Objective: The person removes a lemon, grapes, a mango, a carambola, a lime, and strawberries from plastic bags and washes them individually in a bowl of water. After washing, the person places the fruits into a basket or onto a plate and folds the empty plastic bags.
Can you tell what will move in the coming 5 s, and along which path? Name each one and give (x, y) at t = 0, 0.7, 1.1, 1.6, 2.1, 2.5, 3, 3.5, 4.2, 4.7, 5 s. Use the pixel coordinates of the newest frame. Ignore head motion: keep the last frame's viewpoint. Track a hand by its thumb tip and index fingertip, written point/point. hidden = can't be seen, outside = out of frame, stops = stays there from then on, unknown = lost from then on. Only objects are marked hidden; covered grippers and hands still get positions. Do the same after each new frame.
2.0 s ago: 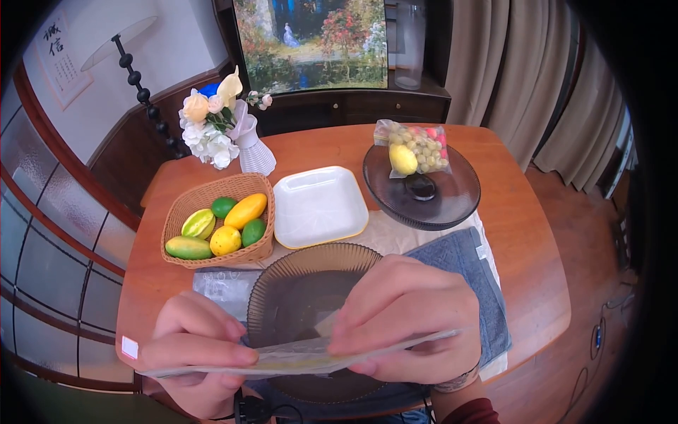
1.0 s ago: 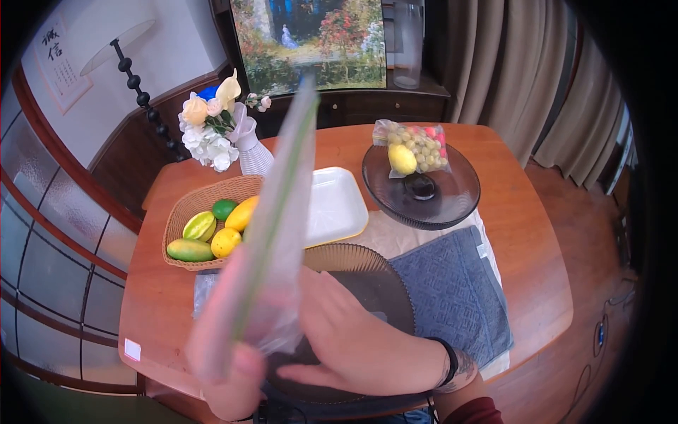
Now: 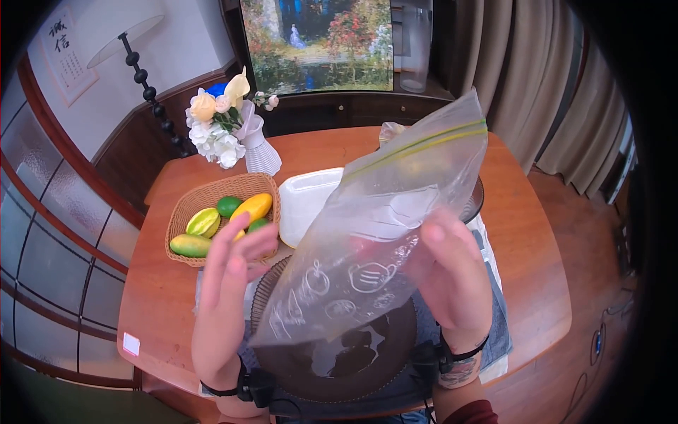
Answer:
clear zip bag: (371, 238) (324, 242) (316, 254) (309, 266) (296, 233) (301, 247) stops
left hand: (238, 249)/(242, 216) (192, 245)/(220, 217) (224, 252)/(245, 249) (200, 259)/(239, 249) (261, 275)/(217, 210) (258, 271)/(223, 212) (258, 263)/(224, 217) (262, 254)/(233, 211) (260, 254)/(233, 210) stops
right hand: (427, 225)/(397, 206) (419, 202)/(396, 207) (403, 213)/(388, 197) (393, 229)/(380, 207) (376, 237)/(379, 212) (388, 220)/(396, 213) (386, 221)/(395, 214) (387, 217)/(395, 213) (382, 216)/(391, 209) stops

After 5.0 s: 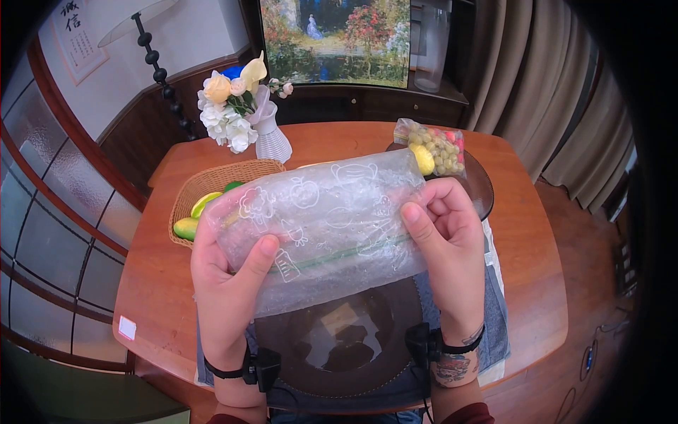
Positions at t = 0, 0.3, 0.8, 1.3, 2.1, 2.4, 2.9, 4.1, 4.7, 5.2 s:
clear zip bag: (321, 231) (323, 232) (344, 248) (339, 222) (348, 234) (371, 180) (334, 245) (185, 254) (227, 283) (228, 279)
left hand: (275, 238)/(248, 191) (275, 241)/(248, 191) (294, 253)/(268, 197) (278, 243)/(258, 186) (246, 231)/(264, 202) (197, 219)/(246, 196) (245, 225)/(250, 206) (149, 270)/(144, 246) (195, 276)/(187, 266) (256, 277)/(217, 258)
right hand: (406, 208)/(414, 202) (412, 206)/(405, 186) (442, 187)/(423, 184) (417, 212)/(422, 154) (412, 234)/(432, 149) (427, 206)/(424, 185) (403, 208)/(387, 196) (459, 187)/(436, 160) (478, 183)/(462, 159) (456, 191)/(435, 176)

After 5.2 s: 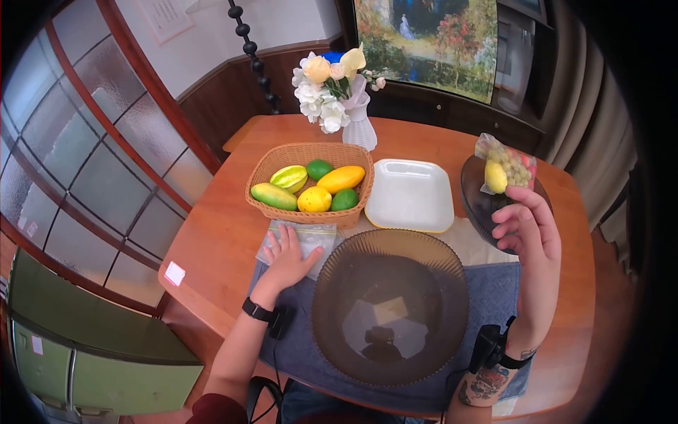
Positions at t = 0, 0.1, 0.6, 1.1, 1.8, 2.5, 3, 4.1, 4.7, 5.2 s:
clear zip bag: (505, 164) (505, 164) (505, 164) (501, 165) (499, 171) (506, 183) (442, 161) (423, 208) (448, 244) (415, 281)
yellow lemon: (495, 176) (495, 176) (495, 176) (493, 176) (494, 179) (498, 188) (489, 178) (376, 268) (418, 314) (385, 328)
bunch of green grapes: (515, 171) (515, 171) (515, 171) (512, 171) hidden hidden (406, 157) (373, 228) hidden hidden
left hand: (322, 252)/(287, 227) (323, 253)/(288, 228) (325, 256)/(287, 229) (309, 244)/(296, 229) (289, 232)/(295, 232) (287, 226)/(297, 228) (355, 204)/(399, 203) (356, 201)/(376, 178) (387, 225)/(392, 214) (405, 280)/(402, 285)
right hand: (526, 207)/(511, 190) (520, 207)/(505, 192) (534, 199)/(524, 185) (512, 181)/(523, 164) (500, 161)/(512, 152) (523, 161)/(512, 151) (531, 158)/(500, 117) (495, 221)/(480, 213) (498, 254)/(478, 241) (434, 289)/(438, 286)

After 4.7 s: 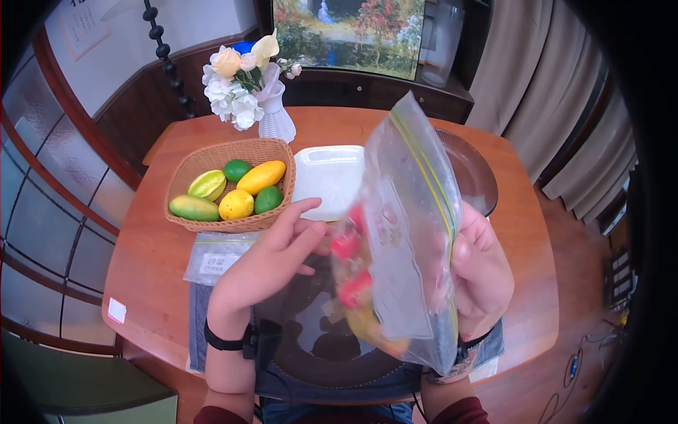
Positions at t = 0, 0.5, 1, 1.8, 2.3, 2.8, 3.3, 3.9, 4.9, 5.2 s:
clear zip bag: (397, 244) (363, 291) (343, 293) (342, 287) (341, 287) (394, 253) (462, 256) (396, 202) (181, 161) (183, 169)
yellow lemon: (376, 329) (341, 343) hidden hidden hidden hidden hidden (333, 266) (139, 197) (143, 188)
bunch of green grapes: hidden hidden hidden hidden hidden (403, 262) (442, 264) (365, 236) (162, 180) (152, 148)
left hand: (318, 224)/(321, 209) (351, 291)/(348, 295) (343, 306)/(356, 269) (341, 306)/(334, 303) (339, 291)/(330, 294) (305, 300)/(322, 317) (360, 282)/(370, 272) (294, 201)/(339, 193) (137, 142)/(151, 136) (169, 138)/(162, 123)
right hand: (459, 245)/(432, 232) (389, 300)/(393, 293) (351, 318)/(348, 307) (347, 325)/(357, 316) (362, 297)/(367, 295) (527, 215)/(501, 218) (560, 259)/(543, 254) (519, 214)/(503, 195) (479, 189)/(457, 172) outside

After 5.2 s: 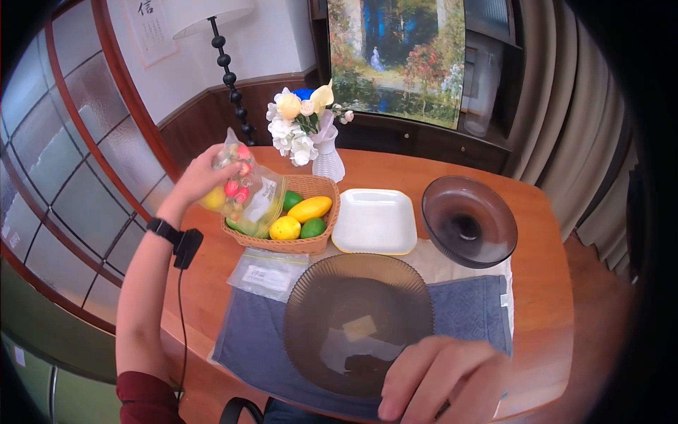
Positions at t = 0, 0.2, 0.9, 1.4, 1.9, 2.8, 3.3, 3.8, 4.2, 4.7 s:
clear zip bag: (246, 191) (252, 190) (275, 202) (273, 201) (258, 174) (226, 130) (352, 192) (373, 196) (361, 196) (379, 209)
yellow lemon: (214, 198) (220, 190) (260, 211) (258, 206) (237, 171) (273, 202) stops
bunch of green grapes: (228, 170) (240, 170) (284, 191) (282, 192) (263, 178) (289, 205) stops
left hand: (238, 163)/(232, 150) (253, 163)/(246, 145) (267, 193)/(257, 176) (258, 188)/(256, 187) (225, 143)/(229, 140) (156, 139)/(166, 138) (248, 203)/(261, 199) (299, 229)/(293, 198) (299, 235)/(274, 183) (277, 229)/(224, 170)
right hand: outside outside outside outside outside (441, 291)/(423, 273) (413, 239)/(414, 201) (440, 226)/(441, 204) (446, 223)/(443, 206) (452, 228)/(453, 215)

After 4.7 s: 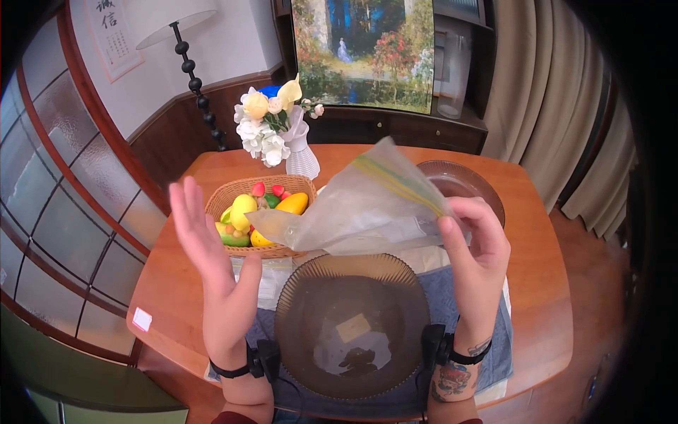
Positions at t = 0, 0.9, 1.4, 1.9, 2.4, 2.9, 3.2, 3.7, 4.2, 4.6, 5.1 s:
clear zip bag: (360, 207) (346, 263) (354, 280) (354, 281) (349, 294) (356, 282) (352, 285) (345, 310) (348, 314) (344, 329) (339, 329)
left hand: (252, 241)/(189, 183) (276, 257)/(278, 246) (259, 249)/(266, 258) (255, 254)/(259, 271) (269, 273)/(270, 271) (314, 281)/(308, 270) (310, 284)/(300, 275) (346, 311)/(336, 293) (349, 315)/(341, 295) (354, 323)/(347, 305) (338, 329)/(326, 317)
right hand: (442, 220)/(442, 206) (440, 224)/(418, 228) (444, 228)/(420, 243) (452, 238)/(428, 247) (426, 244)/(416, 233) (426, 253)/(422, 247) (421, 250)/(419, 229) (373, 305)/(376, 284) (384, 299)/(381, 290) (367, 313)/(366, 305) (369, 314)/(367, 314)

